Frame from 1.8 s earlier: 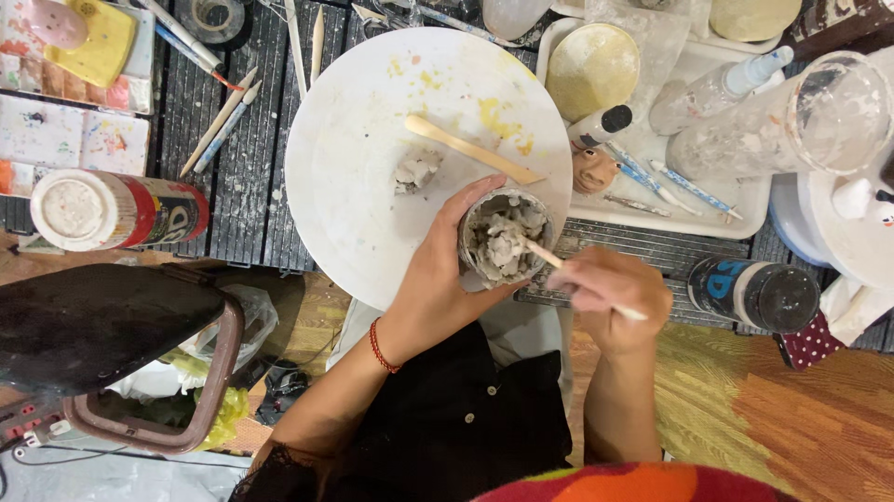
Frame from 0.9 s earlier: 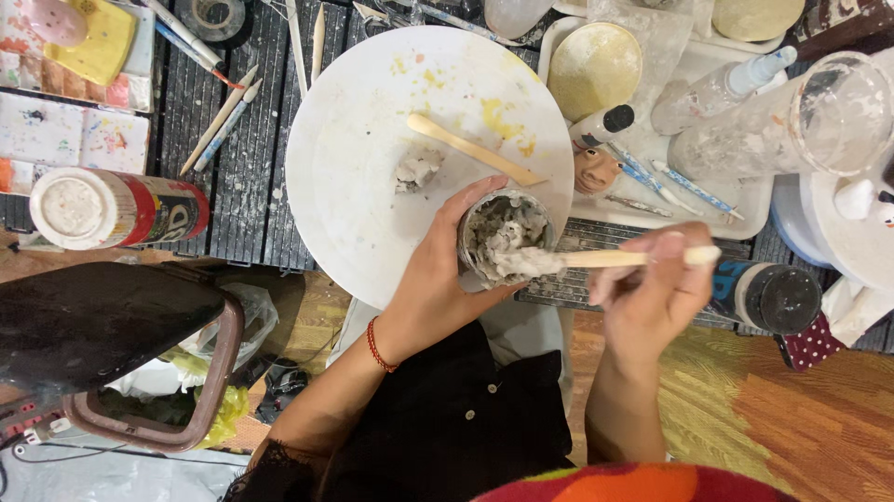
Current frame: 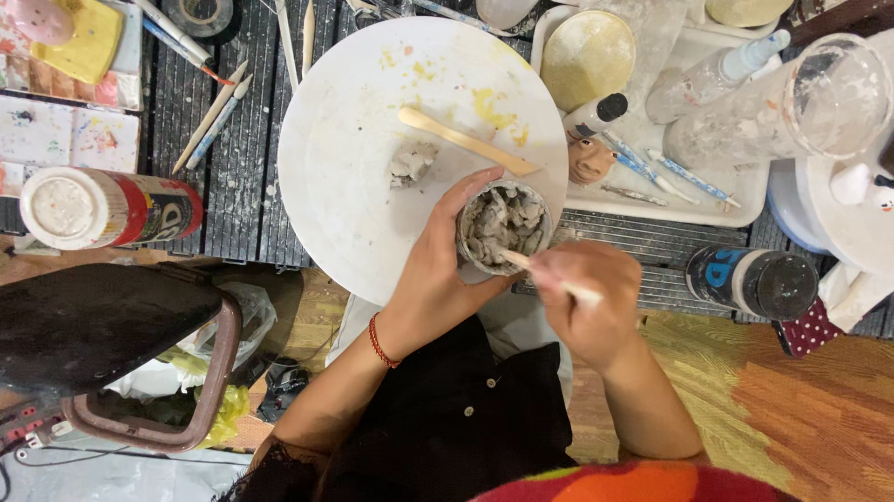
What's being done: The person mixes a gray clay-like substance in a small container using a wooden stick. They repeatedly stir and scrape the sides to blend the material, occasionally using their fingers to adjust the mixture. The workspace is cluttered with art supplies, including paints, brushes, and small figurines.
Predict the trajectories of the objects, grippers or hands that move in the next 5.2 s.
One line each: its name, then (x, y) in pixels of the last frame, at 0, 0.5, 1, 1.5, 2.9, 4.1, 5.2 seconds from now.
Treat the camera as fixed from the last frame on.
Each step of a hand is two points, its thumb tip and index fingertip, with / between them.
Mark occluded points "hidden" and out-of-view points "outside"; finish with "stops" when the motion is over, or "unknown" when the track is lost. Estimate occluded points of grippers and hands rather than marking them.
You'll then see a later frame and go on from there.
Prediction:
clay-coated wooden stirring stick: (549, 276) (549, 268) (590, 232) (608, 293) (564, 270) (594, 292) (581, 294)
right hand: (534, 267)/(542, 268) (546, 256)/(543, 259) (624, 205)/(600, 220) (624, 305)/(617, 288) (602, 284)/(591, 278) (643, 305)/(627, 301) (592, 307)/(597, 297)

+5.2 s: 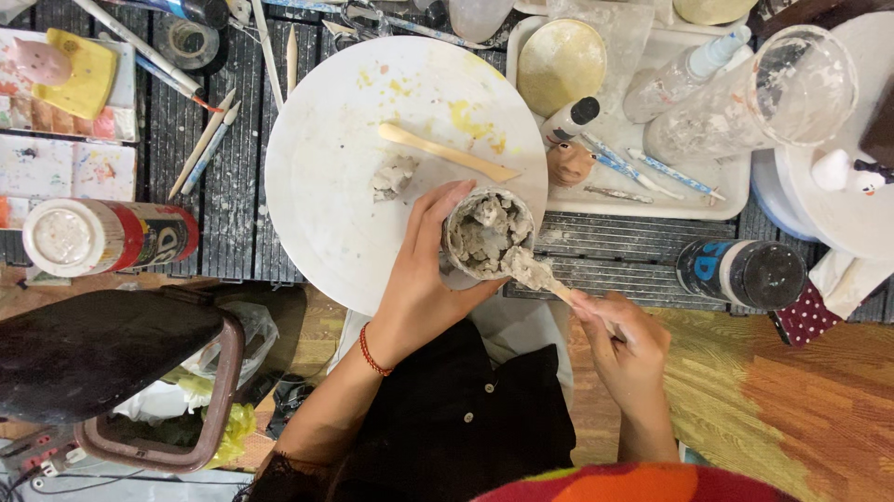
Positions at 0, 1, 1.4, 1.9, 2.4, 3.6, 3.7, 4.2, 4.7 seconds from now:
small clear cup of gray clay: (487, 236) (476, 244) stops
clay-coated wooden stirring stick: (566, 294) (581, 281) (572, 280) (540, 271) (541, 271) (558, 289) (558, 289) (563, 293) (545, 286)
left hand: (502, 281)/(468, 185) (391, 264)/(386, 254) (458, 257)/(446, 244) (494, 305)/(427, 191) (486, 289)/(446, 200) stops
right hand: (577, 306)/(581, 296) (597, 306)/(598, 291) (588, 305)/(591, 290) (547, 287)/(558, 272) (561, 289)/(565, 283) (582, 312)/(577, 301) (582, 312)/(579, 301) (587, 314)/(585, 304) (563, 303)/(563, 289)

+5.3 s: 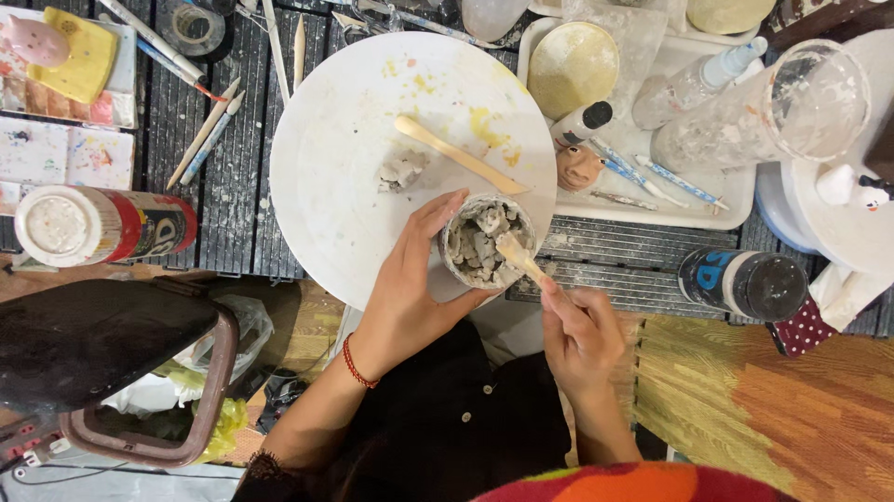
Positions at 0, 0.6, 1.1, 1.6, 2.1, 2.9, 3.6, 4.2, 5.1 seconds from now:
small clear cup of gray clay: (486, 243) (485, 244) (486, 242) (485, 245) (487, 250) (484, 247) (485, 260) stops
clay-coated wooden stirring stick: (536, 273) (549, 286) (557, 293) (561, 300) (534, 281) (560, 296) (639, 331) (561, 307) (555, 236)
left hand: (494, 293)/(459, 194) (493, 292)/(460, 196) (493, 292)/(461, 192) (491, 295)/(455, 196) (498, 297)/(455, 195) (493, 290)/(457, 197) (512, 291)/(449, 228) (510, 293)/(449, 231) (501, 302)/(451, 219)
right hand: (540, 294)/(549, 281) (555, 310)/(562, 294) (570, 324)/(575, 306) (585, 338)/(585, 318) (541, 306)/(550, 296) (572, 316)/(571, 309) (660, 346)/(669, 328) (556, 308)/(569, 301) (536, 230)/(544, 224)

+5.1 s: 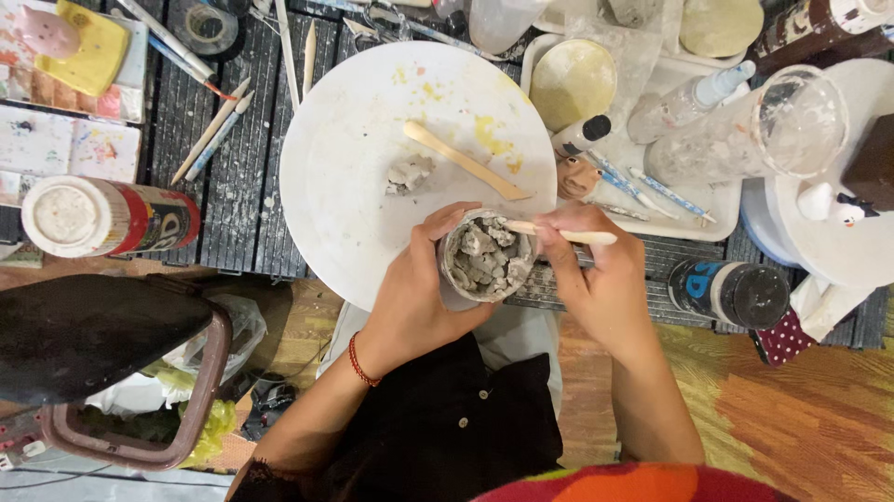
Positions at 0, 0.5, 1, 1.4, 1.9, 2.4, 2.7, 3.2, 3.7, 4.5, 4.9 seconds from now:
clay-coated wooden stirring stick: (556, 233) (548, 236) (496, 213) (507, 232) (534, 297) (518, 265) (504, 250) (538, 283) (542, 273) (548, 258) (552, 266)
left hand: (501, 298)/(456, 215) (504, 294)/(467, 199) (483, 310)/(470, 209) (486, 315)/(467, 213) (490, 314)/(469, 210) (486, 314)/(471, 214) (488, 313)/(474, 212) (492, 312)/(470, 213) (487, 307)/(472, 209) (492, 308)/(470, 212) (495, 308)/(472, 211)
right hand: (538, 227)/(546, 222) (660, 213)/(629, 272) (587, 124)/(590, 187) (620, 160)/(618, 208) (622, 357)/(648, 367) (564, 300)/(587, 321) (528, 212)/(556, 263) (723, 276)/(655, 324) (542, 317)/(546, 325) (738, 216)/(663, 265) (713, 206)/(654, 256)

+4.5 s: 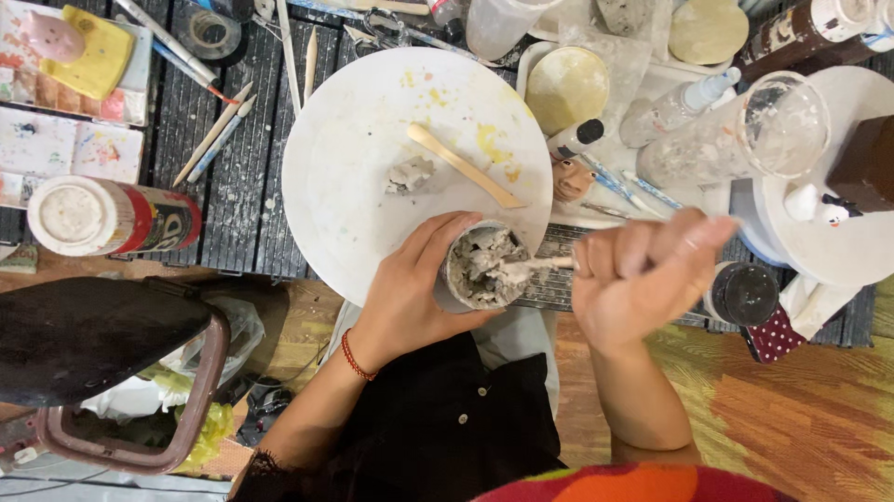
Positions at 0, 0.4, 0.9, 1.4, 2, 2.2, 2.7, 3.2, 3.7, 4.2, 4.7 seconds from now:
clay-coated wooden stirring stick: (552, 262) (557, 270) (532, 275) (547, 280) (540, 284) (540, 285) (539, 294) (529, 286) (564, 282) (522, 267) (528, 286)
right hand: (735, 225)/(662, 270) (712, 215)/(654, 261) (589, 266)/(574, 302) (602, 269)/(599, 314) (565, 292)/(578, 273) (550, 275)/(582, 282) (540, 310)/(559, 296) (545, 295)/(565, 286) (588, 288)/(595, 270) (529, 281)/(554, 280) (539, 320)/(551, 300)

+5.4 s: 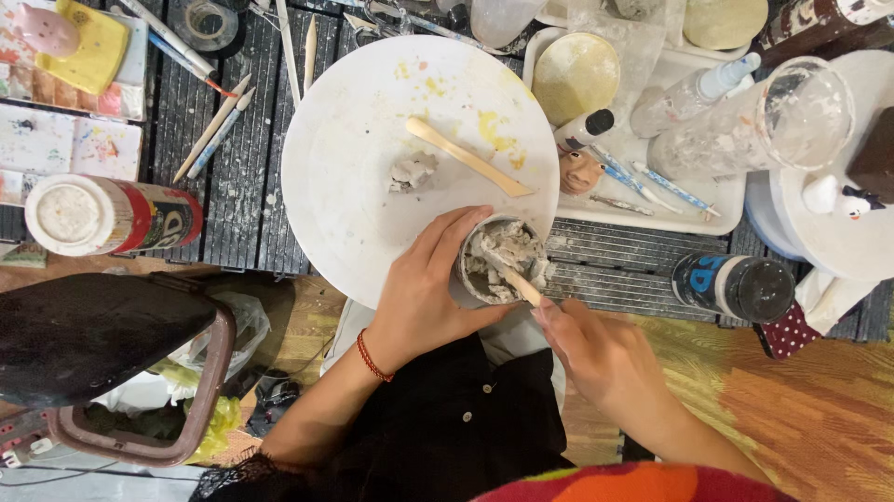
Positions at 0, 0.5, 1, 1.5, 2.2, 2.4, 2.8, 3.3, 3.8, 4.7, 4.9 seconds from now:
clay-coated wooden stirring stick: (527, 290) (538, 300) (555, 317) (568, 330) (647, 328) (628, 313) (570, 311) (549, 286) (587, 313) (566, 301) (603, 349)
right hand: (542, 326)/(545, 304) (563, 349)/(564, 322) (586, 375)/(596, 366) (595, 389)/(605, 372) (728, 351)/(711, 345) (683, 334)/(690, 323) (579, 327)/(592, 316) (545, 287)/(566, 287) (608, 332)/(605, 338) (578, 311)/(579, 299) (635, 374)/(624, 348)

